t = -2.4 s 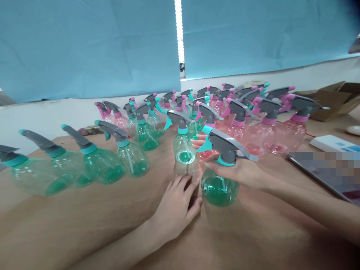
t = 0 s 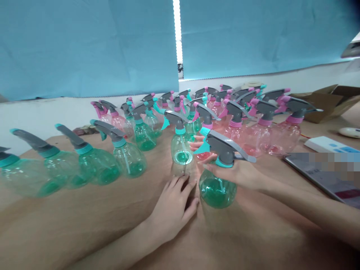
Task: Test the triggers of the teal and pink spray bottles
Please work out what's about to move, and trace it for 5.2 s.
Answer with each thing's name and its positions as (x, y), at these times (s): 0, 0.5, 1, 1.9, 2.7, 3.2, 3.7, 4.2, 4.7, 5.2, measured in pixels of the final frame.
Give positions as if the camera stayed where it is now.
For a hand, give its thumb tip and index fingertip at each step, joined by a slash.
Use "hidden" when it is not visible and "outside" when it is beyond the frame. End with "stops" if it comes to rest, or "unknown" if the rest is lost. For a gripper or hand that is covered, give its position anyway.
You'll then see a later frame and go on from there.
teal spray bottle: (219, 174) (219, 174) (219, 174) (220, 175) (219, 174) (221, 174) (206, 174) (153, 159) (154, 153) (154, 148)
left hand: (196, 199)/(197, 182) (195, 199)/(197, 182) (196, 200)/(197, 182) (196, 200)/(197, 182) (196, 200)/(197, 183) (196, 198)/(198, 182) (176, 210)/(180, 194) (151, 220)/(159, 201) (150, 220)/(159, 201) (151, 213)/(159, 196)
right hand: (205, 164)/(201, 165) (205, 164)/(203, 164) (207, 164)/(205, 165) (211, 166)/(209, 165) (209, 166)/(205, 165) (203, 168)/(210, 164) (206, 179)/(211, 167) (145, 159)/(155, 144) (148, 152)/(156, 137) (189, 146)/(193, 141)

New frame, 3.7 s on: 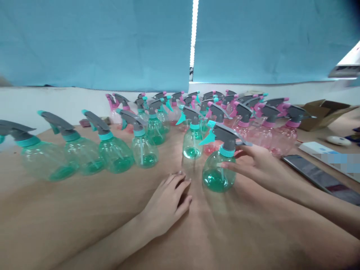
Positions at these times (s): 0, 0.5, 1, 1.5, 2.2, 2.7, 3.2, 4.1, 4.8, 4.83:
teal spray bottle: (221, 162) (169, 149) (169, 144) (169, 139) stops
teal spray bottle: (193, 137) (193, 137) (193, 137) (193, 137) (193, 137) (206, 156) (249, 178) (240, 156) stops
left hand: (190, 196)/(192, 183) (165, 204)/(173, 188) (165, 205)/(172, 188) (166, 199)/(172, 183) (174, 184)/(178, 170) (191, 188)/(189, 167) (243, 209)/(233, 172) (207, 187)/(208, 169) (206, 187)/(205, 170) (206, 187)/(205, 170)
right hand: (223, 164)/(225, 157) (163, 147)/(170, 136) (164, 142)/(171, 130) (203, 139)/(205, 135) (187, 139)/(193, 132) (200, 162)/(209, 152) (239, 174)/(228, 144) (228, 146)/(221, 142) (226, 148)/(214, 136) (225, 147)/(213, 135)

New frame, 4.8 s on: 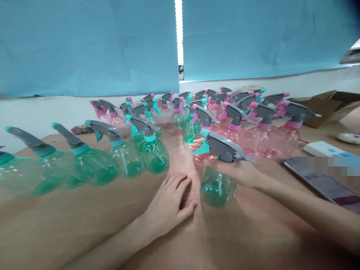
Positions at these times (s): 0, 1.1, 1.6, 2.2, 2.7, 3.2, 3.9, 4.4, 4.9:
right hand: (207, 162)/(194, 147) (206, 164)/(205, 162) (207, 162)/(207, 161) (210, 166)/(207, 163) (213, 167)/(208, 164) (212, 166)/(198, 155) (207, 164)/(195, 146) (208, 162)/(203, 159) (208, 163)/(206, 161)

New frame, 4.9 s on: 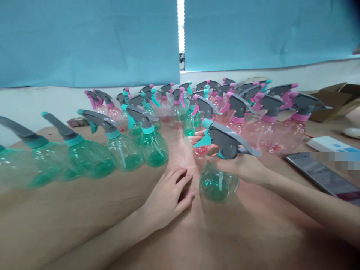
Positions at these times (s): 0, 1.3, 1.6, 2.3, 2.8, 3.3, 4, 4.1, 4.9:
right hand: (209, 156)/(207, 154) (212, 157)/(209, 156) (215, 160)/(210, 158) (213, 163)/(198, 152) (206, 161)/(192, 143) (210, 162)/(202, 157) (210, 161)/(205, 158) (209, 160)/(204, 158) (208, 161)/(194, 150)

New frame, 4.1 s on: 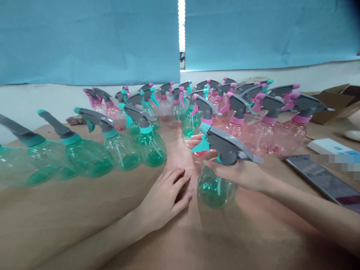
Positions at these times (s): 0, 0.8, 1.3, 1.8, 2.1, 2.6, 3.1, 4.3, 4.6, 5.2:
right hand: (207, 162)/(201, 159) (205, 162)/(191, 151) (209, 163)/(208, 159) (205, 164)/(194, 153) (200, 163)/(189, 144) (204, 165)/(193, 153) (205, 164)/(204, 166) (207, 164)/(204, 163) (205, 164)/(198, 159) (220, 192)/(223, 147)

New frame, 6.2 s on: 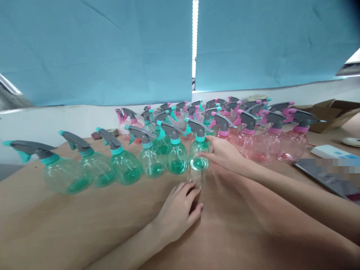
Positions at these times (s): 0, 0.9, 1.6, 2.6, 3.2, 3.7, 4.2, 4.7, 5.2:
pink spray bottle: (223, 139) (222, 141) (238, 160) (254, 176) (248, 163) (252, 162) (250, 162) (250, 165) (248, 167)
left hand: (200, 205)/(203, 192) (215, 189)/(223, 185) (233, 188)/(222, 162) (264, 209)/(242, 163) (218, 190)/(219, 170) (219, 190)/(220, 176) (218, 190)/(219, 178) stops
right hand: (197, 152)/(203, 147) (223, 143)/(228, 130) (236, 163)/(237, 153) (243, 159)/(244, 153) (241, 150)/(240, 144) (248, 150)/(255, 146) (242, 149)/(242, 147) (237, 154)/(230, 144) (237, 158)/(235, 158)

